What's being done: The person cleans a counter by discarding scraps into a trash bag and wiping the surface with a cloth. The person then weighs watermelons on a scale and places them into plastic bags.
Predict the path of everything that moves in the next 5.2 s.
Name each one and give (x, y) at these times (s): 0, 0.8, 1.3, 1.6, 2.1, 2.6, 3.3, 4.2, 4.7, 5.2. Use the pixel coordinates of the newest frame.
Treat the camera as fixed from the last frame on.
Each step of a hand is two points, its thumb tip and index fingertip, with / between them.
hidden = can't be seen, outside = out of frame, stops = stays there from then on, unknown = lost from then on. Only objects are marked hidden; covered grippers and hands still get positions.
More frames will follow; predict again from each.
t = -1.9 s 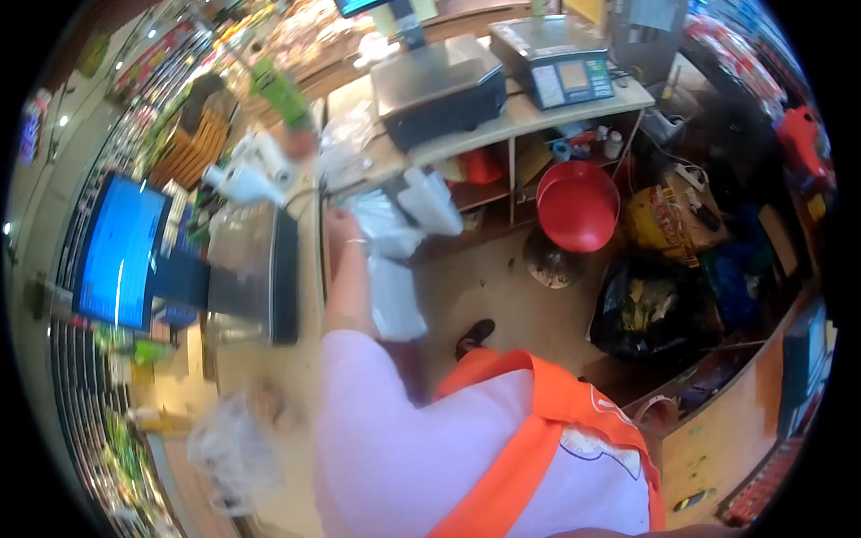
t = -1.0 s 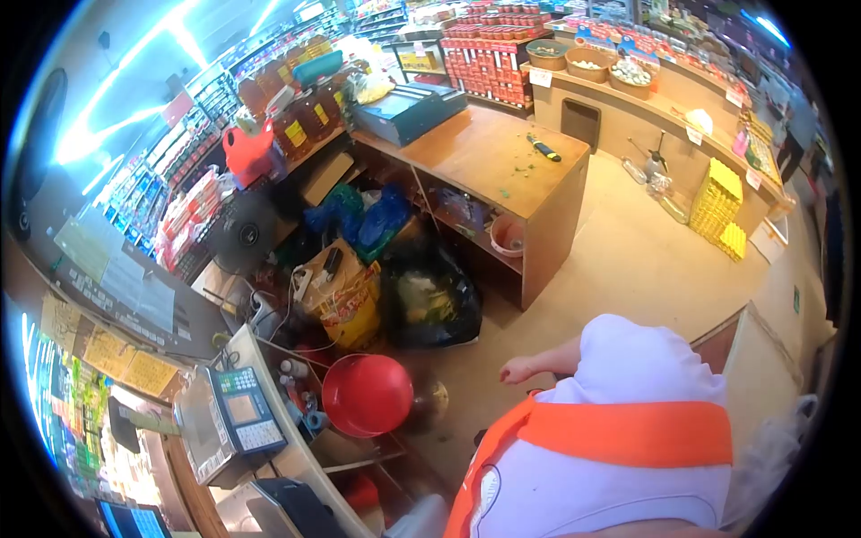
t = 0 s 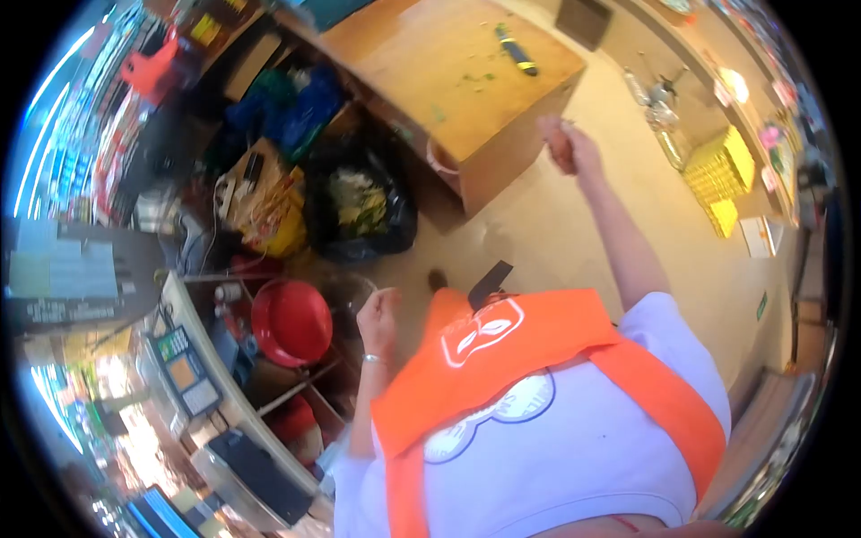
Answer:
yellow and black utility knife: (517, 52) (517, 52) (517, 52) (517, 52) (517, 52) (517, 52) (517, 52) (409, 100) (404, 141) (302, 207)
pink cleaning cloth: (561, 149) (537, 100) (546, 101) (542, 98) (544, 97) (537, 92) (532, 96) (448, 144) (415, 81) (526, 49)
left hand: (390, 295)/(392, 292) (372, 216)/(366, 221) (403, 192)/(380, 194) (407, 192)/(387, 194) (422, 182)/(417, 185) (401, 113)/(390, 118) (393, 171)/(392, 176) (411, 80)/(410, 77) (396, 120)/(389, 116) (303, 190)/(308, 194)
right hand: (567, 122)/(554, 127) (522, 67)/(540, 66) (539, 71)/(546, 70) (537, 69)/(544, 68) (541, 68)/(546, 67) (533, 68)/(540, 65) (527, 70)/(539, 65) (462, 115)/(450, 123) (419, 83)/(417, 83) (521, 58)/(520, 48)

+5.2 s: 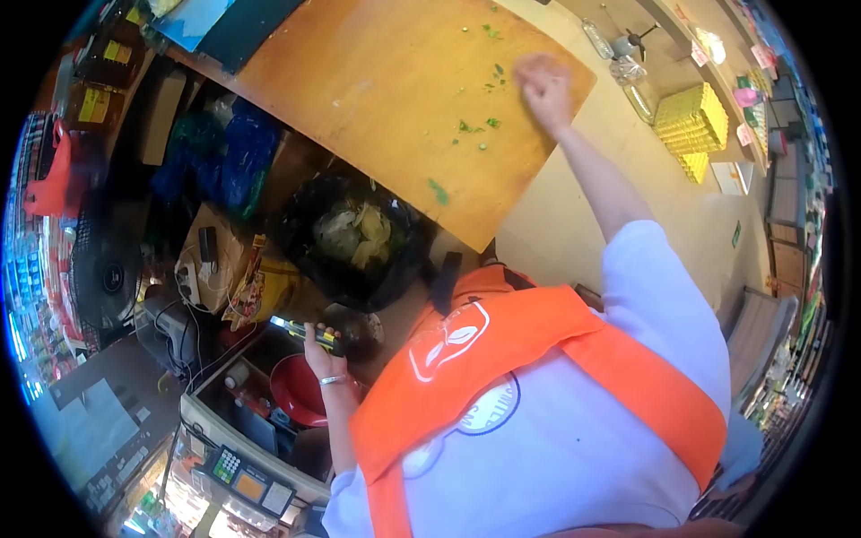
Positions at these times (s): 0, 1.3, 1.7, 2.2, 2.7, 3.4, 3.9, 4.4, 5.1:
yellow and black utility knife: (308, 334) (299, 316) (304, 340) (303, 348) (324, 362) (329, 373) (336, 360) (318, 347) (296, 404)
pink cleaning cloth: (537, 74) (320, 171) (534, 22) (357, 36) (284, 58) (232, 90) (306, 213) (345, 194) (371, 280)
left hand: (305, 324)/(312, 324) (297, 305)/(303, 307) (304, 330)/(310, 332) (309, 339)/(311, 341) (329, 353)/(332, 358) (332, 362)/(335, 365) (337, 350)/(340, 353) (327, 338)/(327, 339) (304, 401)/(303, 399)
right hand: (531, 86)/(528, 72) (336, 181)/(315, 177) (526, 14)/(522, 5) (358, 7)/(351, 10) (265, 66)/(264, 65) (227, 106)/(226, 106) (308, 171)/(297, 179) (383, 191)/(365, 196) (345, 273)/(346, 266)

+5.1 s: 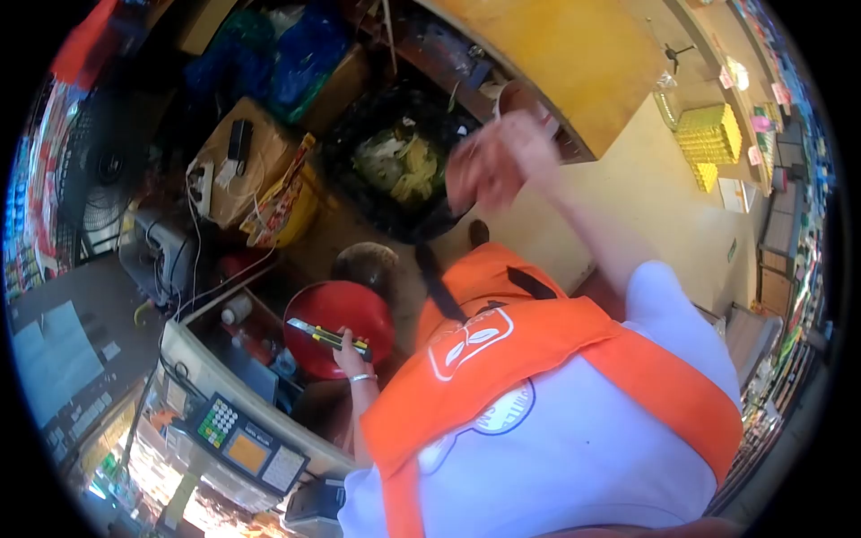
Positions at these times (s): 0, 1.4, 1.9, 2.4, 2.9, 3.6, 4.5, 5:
yellow and black utility knife: (330, 338) (386, 356) (381, 351) (334, 301) (335, 270) (589, 222) (691, 140) (686, 141)
pink cleaning cloth: (482, 172) (549, 53) stops
bin lined with a black trash bag: (400, 161) (407, 164) (413, 170) (463, 237) (537, 256) (657, 237) (693, 263) (719, 277)
left hand: (347, 331)/(344, 329) (405, 354)/(402, 356) (401, 351)/(396, 349) (351, 306)/(348, 304) (352, 277)/(350, 276) (594, 238)/(589, 232) (691, 152)/(690, 152) (685, 154)/(686, 153)
right hand: (504, 131)/(500, 127) (454, 192)/(477, 199) (461, 197)/(470, 200) (535, 236)/(543, 234) (598, 272)/(604, 268) (694, 266)/(692, 267) (705, 303)/(700, 308) (727, 289)/(723, 295)

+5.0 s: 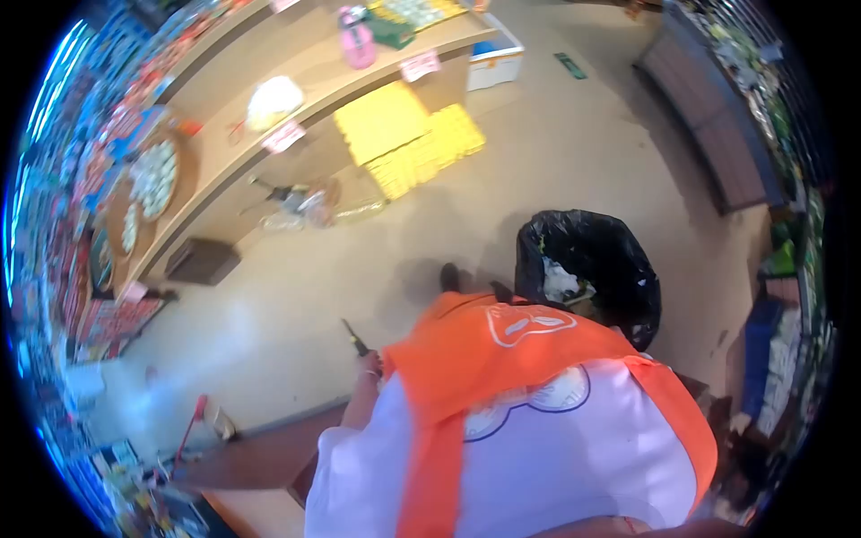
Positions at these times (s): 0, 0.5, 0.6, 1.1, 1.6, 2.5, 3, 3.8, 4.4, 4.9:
yellow and black utility knife: (358, 342) (364, 175) (373, 185) (418, 148) (379, 252) (406, 416) (295, 530) (242, 532) outside hidden
bin lined with a black trash bag: (587, 276) (588, 186) (581, 156) (536, 110) hidden hidden hidden (552, 134) stops
left hand: (376, 352)/(375, 354) (370, 201)/(368, 205) (383, 220)/(381, 223) (432, 191)/(432, 196) (391, 248)/(385, 249) (418, 383)/(424, 381) (318, 495)/(313, 486) (364, 466)/(371, 466) (421, 480)/(426, 480) (462, 522)/(459, 517)
right hand: (601, 335)/(608, 331) (615, 220)/(610, 225) (613, 179)/(610, 184) (552, 125)/(556, 130) (405, 112)/(409, 113) (293, 250)/(298, 249) (296, 479)/(309, 470) (242, 516)/(242, 513) (376, 536)/(375, 533) (375, 488)/(377, 487)

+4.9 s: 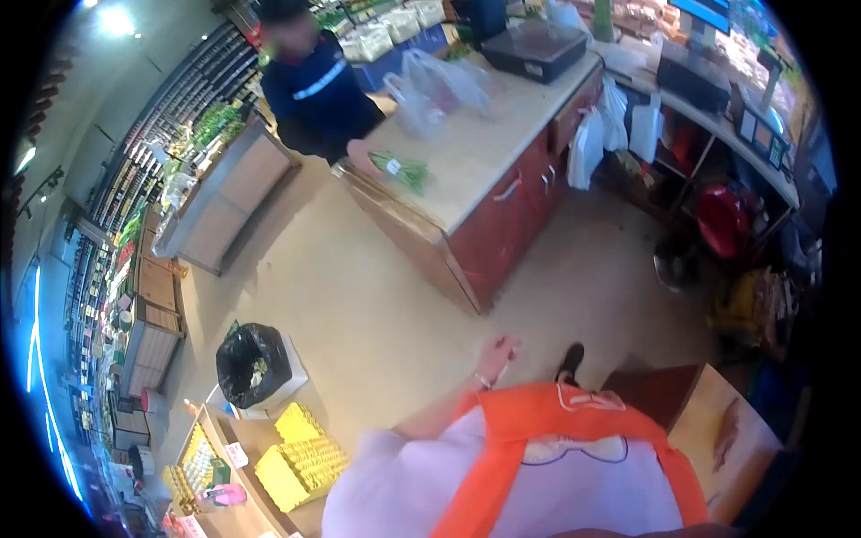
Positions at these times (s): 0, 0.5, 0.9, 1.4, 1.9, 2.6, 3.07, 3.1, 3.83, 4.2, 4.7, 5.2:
thin white plastic bag: hidden hidden hidden hidden hidden hidden hidden hidden (647, 122) (591, 119) (567, 153) (545, 173)
left hand: (515, 339)/(516, 342) (538, 283)/(536, 266) (534, 213)/(535, 202) (521, 141)/(523, 132) (525, 120)/(523, 114) (527, 109)/(520, 109) (527, 108)/(521, 109) (527, 108)/(521, 109) (527, 108)/(522, 108) (531, 116)/(525, 110) (565, 156)/(560, 162) (564, 174)/(561, 174)
right hand: (593, 399)/(596, 393) (651, 310)/(649, 310) (592, 252)/(589, 251) (599, 241)/(598, 243) (607, 201)/(608, 203) (651, 124)/(660, 130) (650, 118)/(660, 123) (650, 118)/(660, 122) (654, 117)/(657, 121) (602, 135)/(602, 135) (574, 161)/(572, 160) (568, 174)/(547, 162)

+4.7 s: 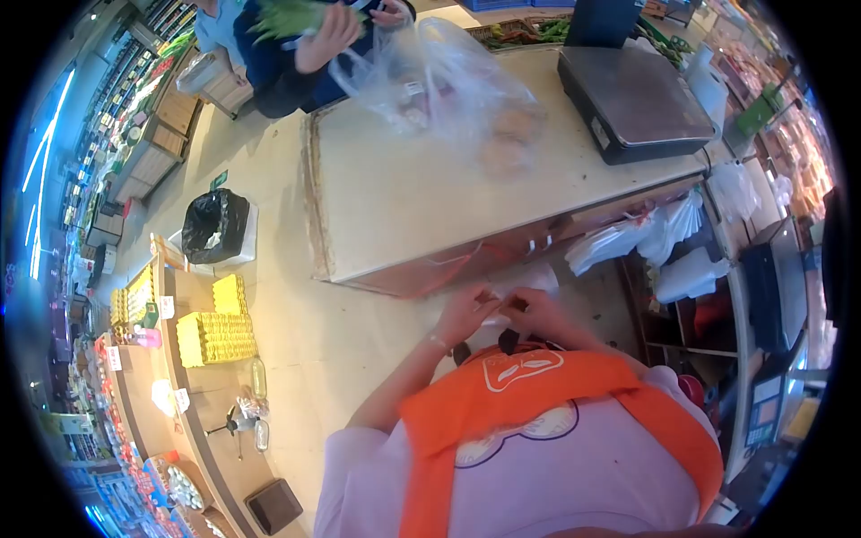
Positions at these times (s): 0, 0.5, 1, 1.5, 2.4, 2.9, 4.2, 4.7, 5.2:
thin white plastic bag: (509, 296) (444, 311) (570, 287) (629, 279) (723, 182) hidden hidden hidden hidden
left hand: (496, 303)/(491, 299) (462, 331)/(462, 326) (572, 294)/(562, 290) (636, 284)/(634, 279) (504, 241)/(496, 223) (522, 220)/(518, 202) (658, 291)/(662, 271) unknown
right hand: (505, 313)/(509, 307) (471, 331)/(464, 297) (575, 318)/(567, 311) (621, 296)/(611, 293) (713, 196)/(713, 185) (703, 193)/(703, 185) (677, 277)/(659, 267) (678, 296)/(664, 283) (675, 296)/(661, 280)

